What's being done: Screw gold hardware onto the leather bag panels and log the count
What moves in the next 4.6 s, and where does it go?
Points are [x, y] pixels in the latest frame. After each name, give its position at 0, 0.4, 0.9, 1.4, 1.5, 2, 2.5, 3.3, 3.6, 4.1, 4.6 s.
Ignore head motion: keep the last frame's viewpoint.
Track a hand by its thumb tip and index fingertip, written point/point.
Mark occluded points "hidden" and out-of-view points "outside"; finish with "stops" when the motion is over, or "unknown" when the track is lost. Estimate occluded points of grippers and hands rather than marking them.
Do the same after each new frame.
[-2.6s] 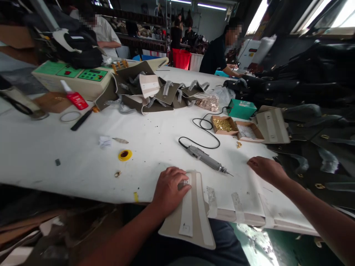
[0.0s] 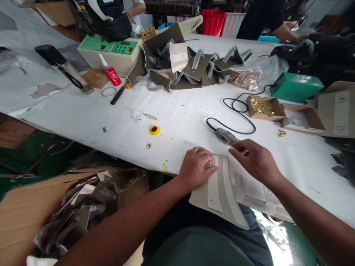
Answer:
olive and beige leather bag panel with handle: [219, 192] [219, 191] [219, 196] [220, 197] [220, 197] [221, 198] [218, 193] [226, 212] [215, 208] [200, 226] [146, 211]
grey corded electric screwdriver: [236, 144] [241, 138] [255, 138] [252, 140] [250, 141] [245, 143] [234, 141] [235, 145] [239, 147] stops
left hand: [216, 168]/[215, 162] [216, 169]/[214, 163] [217, 168]/[215, 162] [217, 168]/[215, 162] [217, 168]/[214, 162] [218, 168]/[214, 164] [216, 167]/[215, 161] [208, 168]/[207, 154] [182, 179]/[175, 169] [189, 260]/[169, 205] [137, 214]/[149, 196]
right hand: [230, 150]/[231, 147] [240, 142]/[237, 142] [224, 142]/[230, 149] [220, 144]/[226, 154] [218, 145]/[225, 154] [214, 148]/[220, 152] [208, 152]/[215, 156] [249, 160]/[248, 153] [252, 211]/[249, 190] [214, 201]/[213, 174] [147, 151]/[147, 148]

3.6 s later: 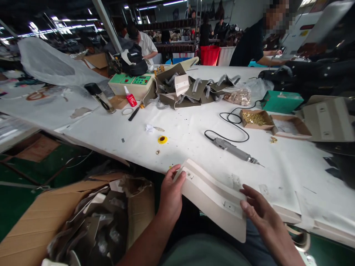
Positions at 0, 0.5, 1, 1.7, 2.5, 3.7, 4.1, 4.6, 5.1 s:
olive and beige leather bag panel with handle: [213, 198] [200, 209] [157, 198] [153, 197] [177, 187] [207, 210] [208, 206] [209, 201] [209, 201]
gold ring buckle: [158, 152] [158, 152] [158, 152] [167, 157] [184, 180] hidden hidden hidden hidden
left hand: [185, 172]/[180, 167] [192, 239]/[175, 191] [152, 197]/[159, 189] [148, 195]/[154, 186] [181, 198]/[184, 187] [205, 172]/[195, 155] [212, 173]/[208, 167] [209, 170]/[208, 166] [209, 171]/[207, 164]
right hand: [243, 199]/[245, 187] [209, 185]/[211, 171] [158, 153]/[158, 152] [162, 160]/[165, 162] [185, 181]/[184, 184] [212, 172]/[205, 171] [215, 174]/[213, 178] [212, 168]/[217, 174] [214, 170]/[213, 169]

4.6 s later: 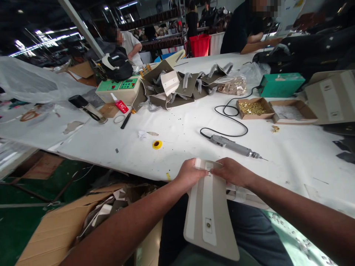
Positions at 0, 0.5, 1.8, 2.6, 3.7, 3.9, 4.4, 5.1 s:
olive and beige leather bag panel with handle: [210, 208] [210, 207] [212, 182] stops
right hand: [210, 172]/[216, 177] [212, 172]/[212, 171] [278, 124]/[278, 127] [289, 141]/[285, 140] [303, 150]/[297, 150] [303, 149]/[296, 149] [291, 134]/[287, 135] [269, 124]/[267, 125]

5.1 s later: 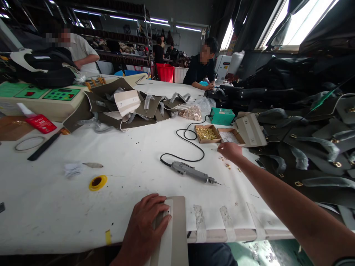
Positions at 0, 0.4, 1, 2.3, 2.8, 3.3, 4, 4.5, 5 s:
olive and beige leather bag panel with handle: [173, 235] [173, 238] [173, 241] [174, 235] [175, 226] [175, 218] [175, 229] outside outside
small gold screw: hidden hidden hidden [259, 172] hidden hidden hidden [254, 182] hidden
right hand: [220, 150]/[219, 150] [229, 150]/[229, 153] [246, 171]/[244, 173] [253, 170]/[250, 171] [266, 183]/[264, 185] [264, 179]/[262, 184] [247, 176]/[244, 179] [245, 182]/[245, 180] [243, 175]/[248, 178]

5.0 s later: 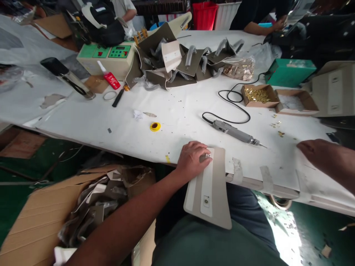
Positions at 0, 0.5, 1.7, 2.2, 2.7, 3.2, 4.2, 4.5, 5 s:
olive and beige leather bag panel with handle: [209, 188] [208, 189] [207, 193] [208, 192] [209, 191] [209, 194] [208, 196] stops
grey corded electric screwdriver: [234, 132] [234, 132] [234, 132] [234, 132] [232, 130] [237, 121] [227, 128] [224, 129] [221, 131]
right hand: [295, 144]/[299, 148] [248, 151]/[249, 154] [208, 154]/[212, 156] [210, 152]/[213, 158] [232, 135]/[234, 131] [217, 128]/[222, 136] [204, 138]/[213, 143] [202, 142]/[212, 142] [201, 143]/[210, 143]

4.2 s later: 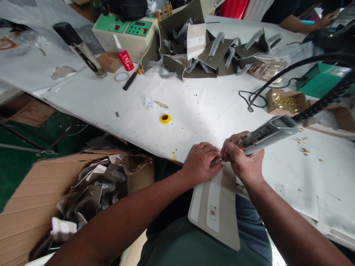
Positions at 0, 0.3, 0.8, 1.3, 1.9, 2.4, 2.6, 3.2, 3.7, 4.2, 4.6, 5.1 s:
olive and beige leather bag panel with handle: [215, 205] [214, 205] [214, 206] [212, 191] [212, 193] [215, 207] [212, 195] [221, 199] [223, 204] [228, 204] [229, 199] [239, 184]
grey corded electric screwdriver: [262, 137] [257, 138] [251, 139] [242, 138] [245, 139] [259, 144] stops
gold ring buckle: hidden hidden hidden hidden hidden hidden [221, 172] [230, 177] [227, 185] [237, 180] [230, 166] hidden
left hand: [222, 165]/[221, 160] [222, 165]/[221, 159] [222, 164]/[221, 159] [219, 164]/[222, 155] [217, 165]/[212, 165] [228, 188]/[225, 169] [212, 179]/[214, 181] [220, 179]/[226, 176] [223, 180]/[224, 186] [229, 178]/[232, 175] [227, 163]/[229, 158] [239, 177]/[237, 168]
right hand: [225, 143]/[233, 150] [223, 147]/[232, 148] [220, 148]/[229, 150] [211, 149]/[222, 155] [248, 143]/[247, 136] [231, 185]/[235, 163] [212, 201]/[208, 185] [231, 182]/[231, 184] [237, 187]/[226, 186] [243, 179]/[235, 171] [257, 179]/[246, 169] [267, 172]/[257, 161]

